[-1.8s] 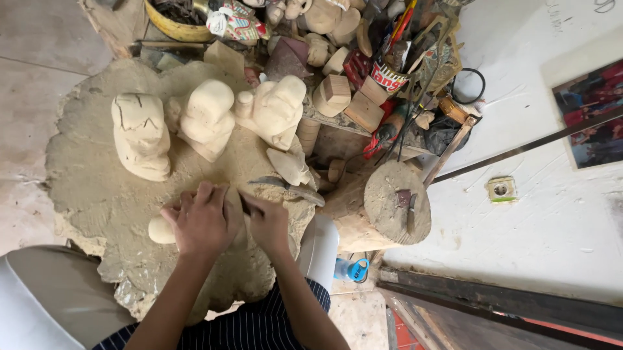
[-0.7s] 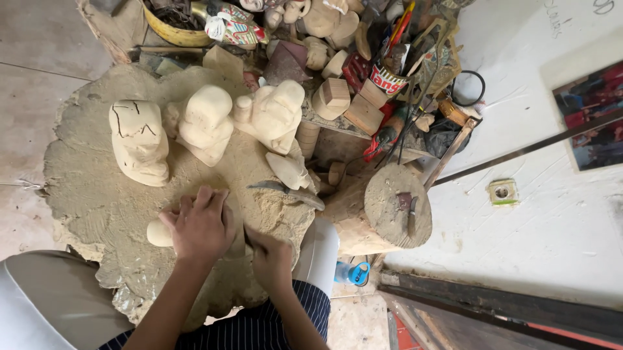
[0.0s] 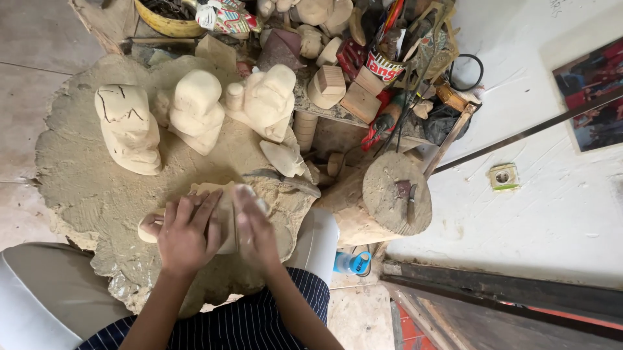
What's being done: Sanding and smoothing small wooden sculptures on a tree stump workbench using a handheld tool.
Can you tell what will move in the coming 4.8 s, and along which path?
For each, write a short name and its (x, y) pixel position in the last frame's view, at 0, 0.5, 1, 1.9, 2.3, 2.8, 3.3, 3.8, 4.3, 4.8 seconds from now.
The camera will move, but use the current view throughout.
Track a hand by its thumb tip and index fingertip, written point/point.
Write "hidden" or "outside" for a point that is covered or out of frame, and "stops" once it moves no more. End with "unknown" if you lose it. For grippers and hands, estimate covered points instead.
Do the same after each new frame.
wooden figurine with small round head: (195, 220) (195, 222) (195, 223) (184, 218) (193, 225) (209, 208) (206, 205) (174, 204) (175, 197) (172, 198)
maroon sandpaper with blue-white backing: (250, 197) (250, 197) (250, 197) (250, 197) (250, 197) (247, 210) (247, 204) (279, 191) (275, 197) (261, 206)
left hand: (210, 215)/(215, 196) (206, 217)/(212, 198) (205, 221)/(213, 204) (187, 225)/(149, 199) (212, 248)/(181, 220) (223, 221)/(200, 190) (221, 218)/(205, 189) (188, 212)/(162, 185) (186, 203)/(159, 176) (192, 201)/(153, 170)
right hand: (242, 213)/(238, 187) (252, 214)/(239, 191) (210, 212)/(234, 186) (264, 195)/(250, 174) (257, 195)/(258, 178) (237, 214)/(242, 192) (255, 209)/(254, 195) (291, 195)/(297, 186) (275, 197)/(287, 186) (263, 191)/(263, 188)

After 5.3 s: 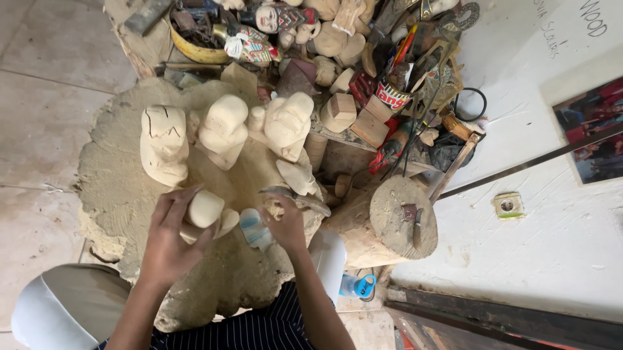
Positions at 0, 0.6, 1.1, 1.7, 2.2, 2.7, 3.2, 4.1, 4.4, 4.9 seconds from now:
wooden figurine with small round head: (206, 216) (213, 209) (241, 203) (279, 171) (277, 164) (276, 170) stops
small wooden carving with flat oval base: (297, 177) (294, 169) (312, 186) (330, 211) (321, 217) (257, 209) (231, 217) (225, 213) stops
left hand: (216, 226)/(199, 188) (225, 198)/(216, 187) (259, 189)/(252, 175) (312, 165)/(298, 150) (306, 155)/(295, 146) (269, 204)/(261, 196) (202, 195)/(227, 203) (209, 194)/(212, 209) (208, 196)/(208, 194) (251, 244)/(223, 192)
right hand: (259, 207)/(266, 194) (287, 180)/(298, 159) (328, 183)/(324, 174) (340, 208)/(339, 201) (335, 213)/(332, 204) (276, 198)/(283, 195) (269, 206)/(279, 176) (238, 243)/(253, 217) (251, 228)/(256, 216) (255, 215)/(256, 206)

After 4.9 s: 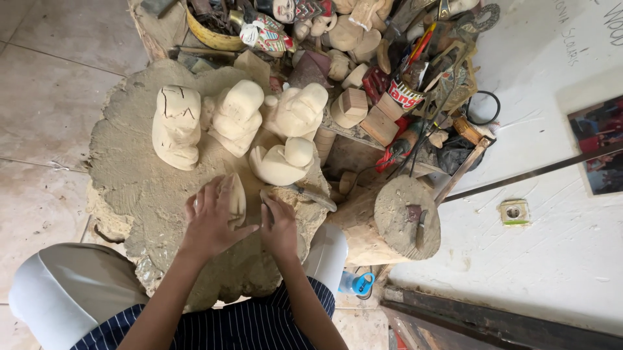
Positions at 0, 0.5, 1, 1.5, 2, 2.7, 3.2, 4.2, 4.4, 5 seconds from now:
maroon sandpaper with blue-white backing: (267, 210) (235, 193) (232, 183) (232, 182) (231, 183) hidden hidden (233, 175) (244, 201) (241, 184)
left hand: (256, 233)/(231, 179) (239, 222)/(218, 173) (237, 220)/(218, 174) (243, 221)/(219, 174) stops
right hand: (261, 204)/(263, 196) (235, 202)/(235, 184) (236, 182)/(230, 171) (241, 182)/(230, 174) (239, 185)/(228, 176) (239, 189)/(230, 180) (236, 179)/(226, 171) (241, 178)/(231, 169) (248, 201)/(239, 192) (247, 182)/(238, 171)

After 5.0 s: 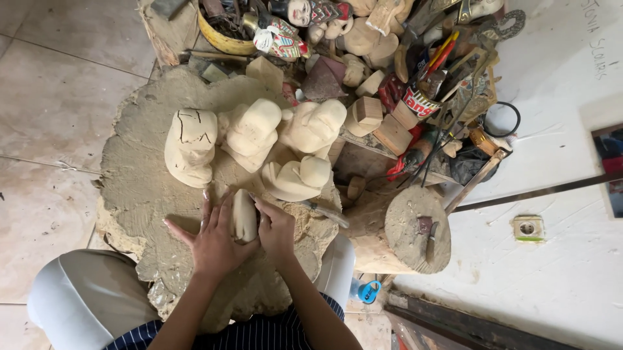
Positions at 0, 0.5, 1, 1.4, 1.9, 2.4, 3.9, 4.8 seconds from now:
maroon sandpaper with blue-white backing: (257, 208) (252, 196) (256, 191) (259, 219) (254, 209) (254, 206) (253, 206) (254, 197)
left hand: (259, 242)/(229, 196) (260, 239)/(228, 190) (244, 209)/(235, 185) (240, 208)/(235, 181) (240, 205)/(232, 180) (243, 211)/(236, 186) (246, 210)/(238, 185) (246, 211)/(238, 181)
right hand: (262, 205)/(254, 194) (255, 196)/(253, 187) (250, 191)/(249, 183) (258, 222)/(255, 213) (257, 215)/(250, 201) (256, 211)/(248, 200) (261, 212)/(250, 197) (260, 202)/(250, 190)

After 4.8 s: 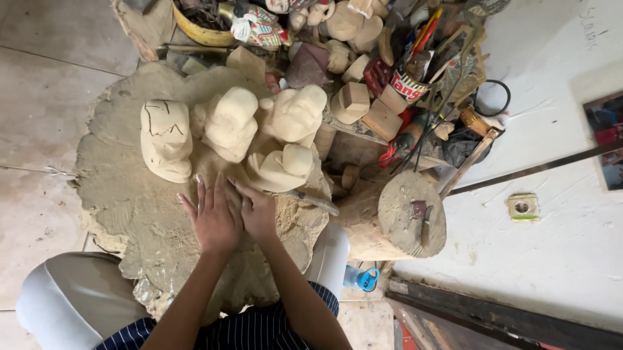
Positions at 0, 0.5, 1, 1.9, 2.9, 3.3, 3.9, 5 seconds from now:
small wooden carving with flat oval base: (232, 201) (233, 200) (232, 198) (236, 203) (237, 202) (237, 200) (228, 214) (229, 225)
maroon sandpaper with blue-white backing: (237, 189) (238, 187) (235, 183) (246, 198) (248, 201) (251, 229) hidden hidden
left hand: (230, 203)/(221, 173) (231, 203)/(221, 174) (232, 202)/(221, 173) (232, 203)/(225, 174) (235, 202)/(227, 176) (234, 199)/(225, 173) (212, 200)/(221, 180) (224, 203)/(237, 179)
right hand: (244, 194)/(232, 181) (243, 191)/(231, 178) (240, 186)/(229, 176) (251, 202)/(242, 191) (254, 204)/(244, 193) (259, 237)/(252, 215) (248, 249)/(249, 217) (262, 220)/(257, 190)

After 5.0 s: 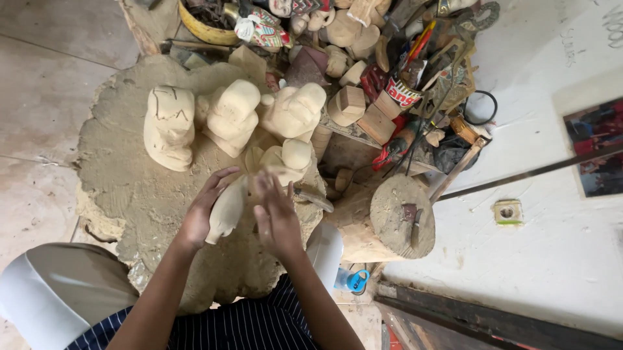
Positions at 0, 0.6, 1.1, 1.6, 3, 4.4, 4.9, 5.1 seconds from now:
maroon sandpaper with blue-white backing: hidden hidden (269, 206) (268, 214) (242, 201) (240, 192) (245, 202) (242, 197)
left hand: (222, 188)/(236, 166) (226, 187)/(241, 183) (228, 177)/(234, 197) (235, 186)/(220, 185) (223, 180)/(219, 184) stops
right hand: (259, 206)/(255, 177) (238, 215)/(232, 189) (244, 219)/(254, 214) (264, 215)/(285, 212) (252, 210)/(242, 195) (250, 202)/(240, 189) (254, 209)/(246, 197) (252, 196)/(245, 185)

